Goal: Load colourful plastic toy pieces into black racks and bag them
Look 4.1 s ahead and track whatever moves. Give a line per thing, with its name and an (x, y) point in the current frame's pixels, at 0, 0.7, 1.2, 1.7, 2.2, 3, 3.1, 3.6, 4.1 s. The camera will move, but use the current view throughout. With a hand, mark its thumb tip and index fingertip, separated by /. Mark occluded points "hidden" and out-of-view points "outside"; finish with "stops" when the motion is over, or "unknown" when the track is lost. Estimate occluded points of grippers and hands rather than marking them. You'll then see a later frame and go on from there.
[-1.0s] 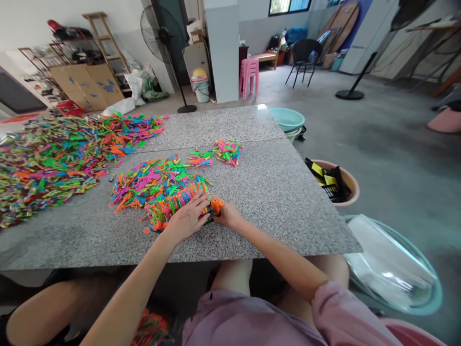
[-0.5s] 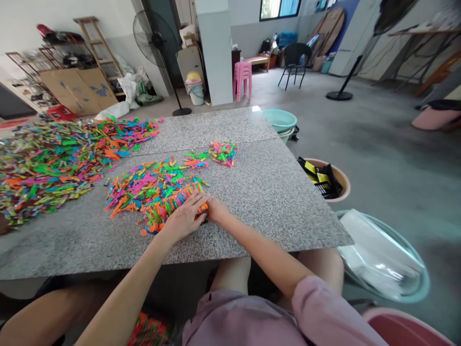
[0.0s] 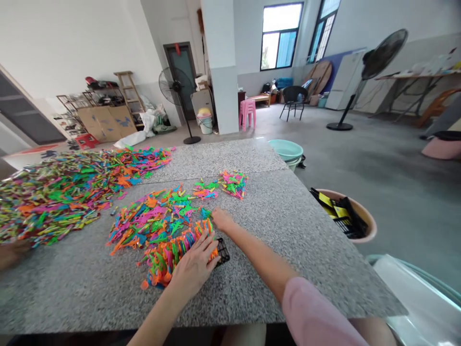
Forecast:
bunch of green and blue toy pieces: hidden (230, 229) (210, 232) (211, 232) hidden hidden hidden hidden hidden
bunch of pink and blue toy pieces: hidden hidden hidden hidden (224, 214) (229, 238) (230, 241) (220, 248) (216, 250)
left hand: (215, 254)/(218, 242) (212, 264)/(214, 252) (212, 261)/(215, 249) (213, 265)/(219, 252) (214, 263)/(219, 253) (210, 263)/(217, 249) (210, 263)/(217, 247) stops

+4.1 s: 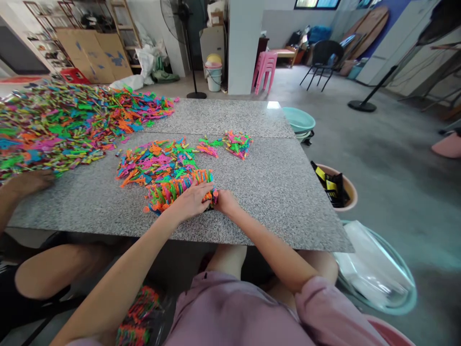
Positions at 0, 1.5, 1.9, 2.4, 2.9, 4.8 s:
bunch of pink toy pieces: hidden (232, 194) (244, 205) (214, 189) (216, 191) (209, 188)
right hand: (213, 202)/(214, 199) (233, 183)/(233, 186) (243, 195)/(241, 198) (214, 192)/(210, 190) (214, 196)/(212, 193) (210, 191)/(208, 189)

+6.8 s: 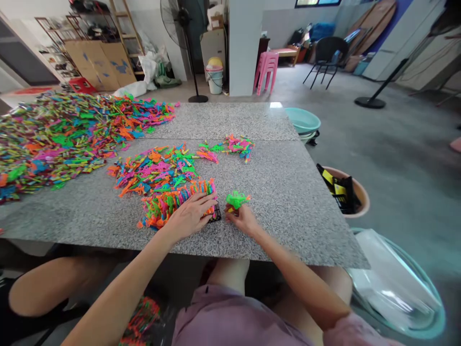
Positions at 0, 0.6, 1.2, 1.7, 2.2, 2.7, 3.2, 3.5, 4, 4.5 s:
bunch of green toy pieces: (236, 200) (224, 204) (217, 208) hidden hidden hidden hidden hidden hidden hidden
bunch of green toy pieces: hidden hidden hidden hidden (253, 158) (217, 204) (213, 193) hidden hidden hidden
bunch of blue and pink toy pieces: hidden hidden hidden hidden hidden (255, 155) (255, 155) (252, 153) (240, 181) (246, 190)
left hand: (210, 213)/(218, 203) (210, 213)/(218, 199) (210, 212)/(219, 194) (207, 214)/(221, 201) (205, 216)/(219, 207) (207, 218)/(217, 209) (205, 217)/(222, 208) stops
right hand: (227, 213)/(225, 208) (220, 216)/(222, 216) (218, 216)/(220, 211) (235, 182)/(237, 174) (257, 172)/(257, 172) (219, 206)/(214, 203) (212, 203)/(209, 203) (247, 171)/(245, 167) (235, 176)/(232, 178) (243, 206)/(242, 200)

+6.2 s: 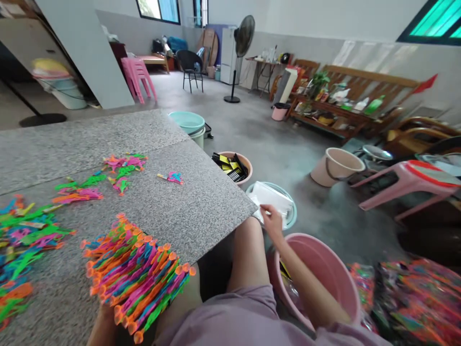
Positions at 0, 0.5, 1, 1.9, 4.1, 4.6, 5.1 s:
black rack loaded with colourful toys: hidden (141, 281) (139, 286) (139, 286) (161, 318) (146, 332) (149, 325)
clear plastic bag: (264, 206) (265, 207) (266, 208) (92, 163) (143, 257) (134, 264) (140, 269)

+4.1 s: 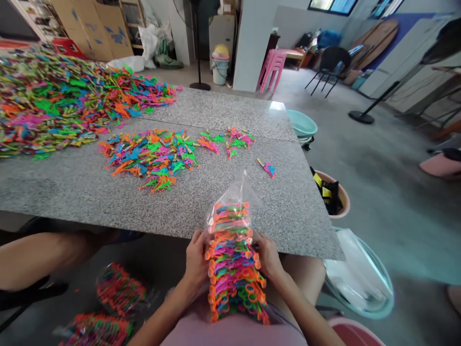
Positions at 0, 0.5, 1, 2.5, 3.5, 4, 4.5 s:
clear plastic bag: (231, 210) (233, 212) (236, 217) (237, 231) (239, 238) (234, 243) (236, 249)
left hand: (213, 240)/(213, 236) (202, 248)/(207, 244) (207, 254)/(212, 261) (209, 266)/(211, 269) (210, 276)/(213, 276) (212, 271)/(213, 257) (205, 284)/(213, 279)
right hand: (249, 245)/(250, 253) (259, 242)/(253, 247) (261, 255)/(258, 264) (262, 271)/(258, 268) (274, 278)/(266, 277) (255, 260)/(252, 247) (257, 281)/(257, 291)

